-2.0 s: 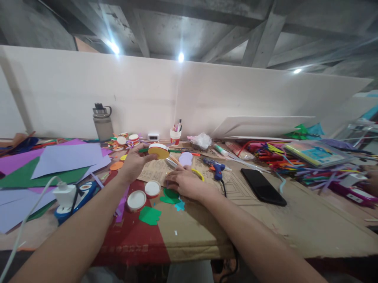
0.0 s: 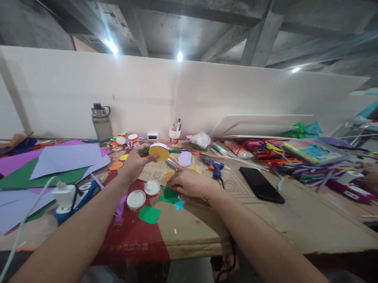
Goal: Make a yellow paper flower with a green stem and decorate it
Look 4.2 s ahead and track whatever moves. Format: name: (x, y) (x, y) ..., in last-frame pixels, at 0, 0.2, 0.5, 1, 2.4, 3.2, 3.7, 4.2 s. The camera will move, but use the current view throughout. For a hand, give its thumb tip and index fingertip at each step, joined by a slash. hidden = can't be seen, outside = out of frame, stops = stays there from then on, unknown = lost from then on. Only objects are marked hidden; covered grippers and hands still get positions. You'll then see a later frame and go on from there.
yellow and orange paper flower disc with strips: (159, 152) (159, 151) (158, 153) (163, 167) (164, 168) (163, 167) stops
small lavender paper strip: hidden hidden (173, 174) (181, 161) (184, 162) (180, 164) stops
left hand: (158, 158)/(154, 151) (158, 158)/(154, 150) (158, 158)/(155, 150) (161, 167)/(159, 163) (165, 169)/(161, 164) (164, 167)/(161, 163) stops

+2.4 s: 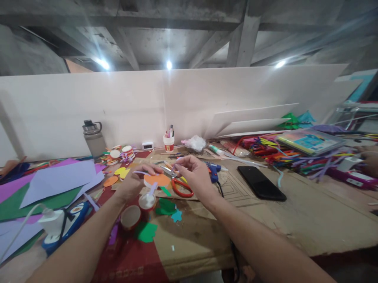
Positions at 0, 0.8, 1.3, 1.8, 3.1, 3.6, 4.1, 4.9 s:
yellow and orange paper flower disc with strips: (157, 180) (155, 179) (154, 178) (154, 177) (158, 168) (158, 168) (163, 174) (159, 174)
small lavender paper strip: (175, 171) (170, 175) (171, 176) (169, 176) hidden hidden hidden hidden
left hand: (157, 182)/(153, 176) (156, 179)/(153, 175) (156, 178)/(152, 175) (155, 177)/(152, 173) (159, 173)/(160, 167) (159, 173)/(159, 168) (162, 178)/(161, 172) (157, 173)/(159, 171)
right hand: (175, 164)/(176, 165) (170, 176)/(170, 178) (171, 177)/(171, 179) (171, 178)/(170, 178) (171, 167)/(166, 169) (181, 156)/(175, 158) (175, 160)/(170, 168) (176, 160)/(172, 166)

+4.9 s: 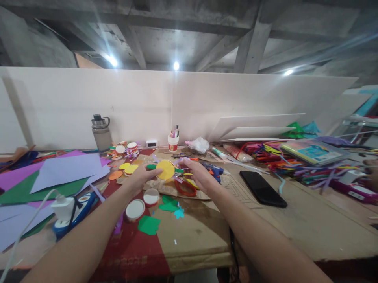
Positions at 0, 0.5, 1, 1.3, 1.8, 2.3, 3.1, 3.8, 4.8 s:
yellow and orange paper flower disc with strips: (165, 171) (170, 172) (172, 166) (173, 161) (161, 166) (159, 174) (155, 178) stops
left hand: (163, 170)/(164, 168) (166, 171)/(165, 169) (160, 162)/(163, 162) (166, 167)/(169, 167) (159, 165)/(159, 169) (158, 172)/(155, 172) (168, 169)/(168, 170) (162, 170)/(164, 173) (168, 169)/(167, 173)
right hand: (182, 159)/(178, 164) (173, 174)/(174, 168) (175, 171)/(178, 164) (177, 166)/(180, 159) (178, 164)/(183, 159) (177, 166)/(180, 162) (178, 165)/(173, 159) (169, 176)/(167, 162) (179, 165)/(170, 162)

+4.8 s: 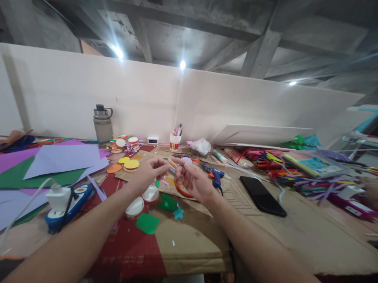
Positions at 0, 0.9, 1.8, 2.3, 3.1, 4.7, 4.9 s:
yellow and orange paper flower disc with strips: (160, 174) (160, 174) (160, 174) (156, 173) (153, 171) (162, 159) (157, 158)
left hand: (172, 167)/(170, 170) (170, 168)/(170, 171) (161, 163)/(158, 168) (153, 174)/(150, 179) (152, 174)/(150, 177) (162, 162)/(162, 159) (158, 159)/(158, 158)
right hand: (184, 164)/(174, 160) (180, 168)/(171, 167) (178, 170)/(176, 170) (173, 178)/(169, 178) (159, 175)/(158, 173) (165, 167)/(169, 159) (169, 163)/(170, 160)

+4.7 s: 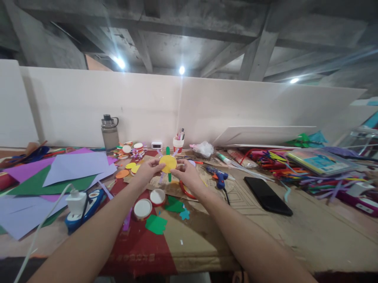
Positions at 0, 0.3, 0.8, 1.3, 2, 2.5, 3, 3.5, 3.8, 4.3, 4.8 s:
yellow and orange paper flower disc with strips: (168, 164) (164, 162) (153, 159) (152, 159) (149, 160) (149, 160) (149, 160) (151, 162) (151, 165) (153, 169) (153, 169)
red and yellow handled scissors: hidden hidden (184, 181) (180, 166) (178, 170) (178, 171) (178, 171) (182, 163) (185, 166) (184, 171) (183, 172)
left hand: (167, 166)/(167, 163) (164, 163)/(163, 162) (153, 159)/(150, 159) unknown
right hand: (170, 170)/(173, 163) (174, 166)/(175, 163) (191, 191)/(187, 180) (180, 176)/(174, 164) (171, 173)/(176, 175) (170, 175)/(175, 177) (170, 175)/(176, 179) (175, 167)/(180, 168) (181, 167)/(188, 173) (181, 174)/(189, 180) (179, 174)/(189, 181)

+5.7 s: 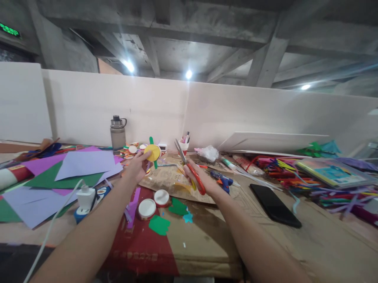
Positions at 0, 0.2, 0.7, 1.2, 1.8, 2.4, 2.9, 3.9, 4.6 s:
yellow and orange paper flower disc with strips: (152, 153) (150, 151) (153, 153) (154, 155) (156, 155) (145, 149) (153, 152) (158, 156) (147, 153)
red and yellow handled scissors: (188, 166) (181, 172) (181, 173) (181, 172) (181, 172) (182, 175) (178, 184) (178, 186) (184, 170)
left hand: (152, 152)/(150, 150) (150, 152)/(148, 150) (154, 153)/(153, 149) (156, 154)/(155, 150) (157, 155)/(157, 150) (144, 150)/(144, 149) (155, 151)/(152, 151) (161, 156)/(158, 154) (147, 152)/(146, 152)
right hand: (180, 170)/(183, 171) (174, 175)/(179, 177) (173, 176)/(177, 177) (173, 173)/(177, 176) (174, 171)/(178, 177) (175, 179)/(179, 182) (172, 191)/(178, 193) (173, 192)/(177, 195) (176, 173)/(180, 178)

